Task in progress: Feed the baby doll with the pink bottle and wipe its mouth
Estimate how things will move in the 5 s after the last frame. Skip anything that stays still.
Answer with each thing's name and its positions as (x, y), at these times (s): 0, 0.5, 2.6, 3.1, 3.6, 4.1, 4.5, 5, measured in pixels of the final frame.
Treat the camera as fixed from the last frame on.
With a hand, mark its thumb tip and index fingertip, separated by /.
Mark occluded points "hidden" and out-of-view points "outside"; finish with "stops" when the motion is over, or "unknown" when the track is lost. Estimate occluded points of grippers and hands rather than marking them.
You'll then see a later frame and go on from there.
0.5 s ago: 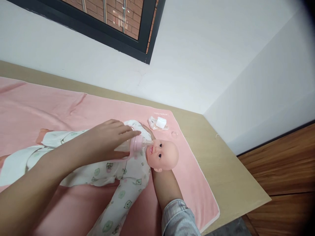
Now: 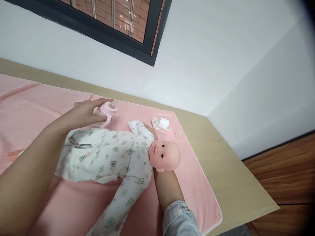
pink baby bottle: (105, 112) (96, 116) stops
baby doll in white pajamas: (113, 156) hidden hidden (122, 164) (123, 162) (120, 159) stops
white wipe: (164, 123) (164, 123) (164, 123) (164, 123) (164, 123) (164, 123) (169, 133) (158, 145)
left hand: (104, 116)/(111, 101) (97, 119)/(96, 109) unknown

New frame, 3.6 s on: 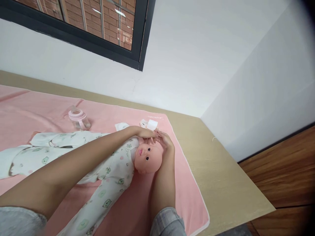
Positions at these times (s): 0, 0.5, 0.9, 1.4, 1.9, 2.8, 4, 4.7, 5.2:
baby doll in white pajamas: (105, 165) (87, 151) stops
white wipe: (152, 125) (152, 125) (152, 134) (139, 145) (135, 141) (133, 145) (137, 152) (141, 147) (143, 147)
left hand: (158, 138)/(154, 144) (147, 124)/(148, 126) (143, 131)/(148, 122) (130, 148)/(133, 143) (127, 143)/(125, 145) (131, 144)/(123, 145) (132, 150)/(129, 151) (136, 146)/(138, 148) (138, 145)/(143, 147)
right hand: (158, 131)/(155, 131) (161, 129)/(159, 127) (155, 131)/(157, 129) (142, 141)/(140, 139) (137, 135)/(133, 135) (155, 125)/(151, 123) (153, 132)/(153, 130) stops

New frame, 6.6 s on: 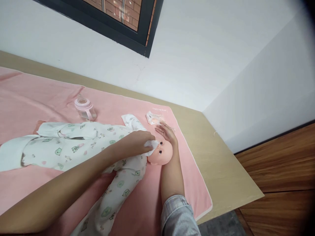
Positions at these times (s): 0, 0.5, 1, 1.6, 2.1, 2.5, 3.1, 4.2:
white wipe: (152, 146) (151, 146) (149, 143) (151, 139) (152, 140) (155, 143) (155, 141) (137, 124)
left hand: (149, 146)/(151, 147) (148, 145)/(145, 148) (147, 143)/(144, 145) (150, 140)/(149, 141) (150, 139)/(149, 143) (152, 142)/(155, 144) (152, 140)/(153, 144) (125, 121)/(127, 116)
right hand: (161, 124)/(161, 122) (161, 124)/(161, 122) (162, 124)/(162, 122) (161, 125)/(161, 123) (161, 125)/(161, 123) (161, 125)/(161, 123) (161, 125)/(161, 123) (146, 127)/(142, 129)

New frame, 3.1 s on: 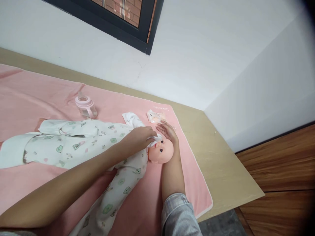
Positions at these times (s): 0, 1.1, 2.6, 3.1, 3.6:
pink baby bottle: (87, 107) (87, 107) (86, 106) (86, 105) (116, 101)
white wipe: (156, 140) (137, 122) (160, 115) stops
clear bottle cap: hidden hidden (172, 127) (173, 128) (181, 117)
left hand: (152, 138)/(153, 142) (125, 119)/(127, 114) (91, 111)/(86, 101) (89, 111)/(84, 98) (120, 105)/(117, 88)
right hand: (162, 124)/(161, 121) (147, 125)/(142, 127) (172, 128)/(175, 123) (171, 130)/(178, 124) (179, 117)/(181, 113)

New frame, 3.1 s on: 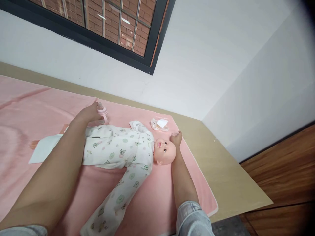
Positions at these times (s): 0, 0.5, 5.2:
pink baby bottle: (102, 113) (129, 109) (177, 133)
clear bottle cap: (175, 134) (181, 123) (182, 126)
left hand: (104, 118)/(101, 108) (133, 111)/(131, 99) unknown
right hand: (173, 136)/(179, 131) (179, 122)/(181, 119) (185, 136)/(185, 135)

